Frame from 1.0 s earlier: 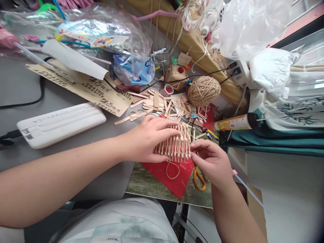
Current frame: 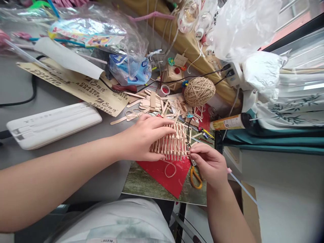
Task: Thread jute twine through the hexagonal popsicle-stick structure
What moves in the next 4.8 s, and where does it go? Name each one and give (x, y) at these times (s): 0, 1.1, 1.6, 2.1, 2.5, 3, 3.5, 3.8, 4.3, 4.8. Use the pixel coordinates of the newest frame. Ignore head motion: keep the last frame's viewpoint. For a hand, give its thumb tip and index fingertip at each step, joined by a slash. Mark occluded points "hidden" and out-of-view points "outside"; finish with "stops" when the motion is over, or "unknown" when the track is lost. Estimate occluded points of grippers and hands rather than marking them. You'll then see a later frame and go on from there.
hexagonal popsicle-stick structure: (170, 141) (169, 141) (169, 141) (169, 141) (168, 139) (169, 135) (169, 135) (168, 135) (168, 131) (174, 129)
left hand: (164, 154)/(174, 135) (164, 155)/(174, 134) (163, 155)/(173, 134) (163, 155)/(173, 135) (162, 153)/(172, 133) (161, 147)/(172, 128) (161, 149)/(173, 129) (162, 149)/(173, 129) (164, 143)/(171, 121) (167, 142)/(169, 115)
right hand: (191, 154)/(191, 152) (188, 148)/(188, 147) (188, 152)/(190, 152) (185, 151)/(184, 149) (186, 150)/(182, 150) (185, 148)/(185, 143) (188, 146)/(186, 147) (186, 146)/(185, 147) (184, 144)/(184, 133) (189, 131)/(186, 120)

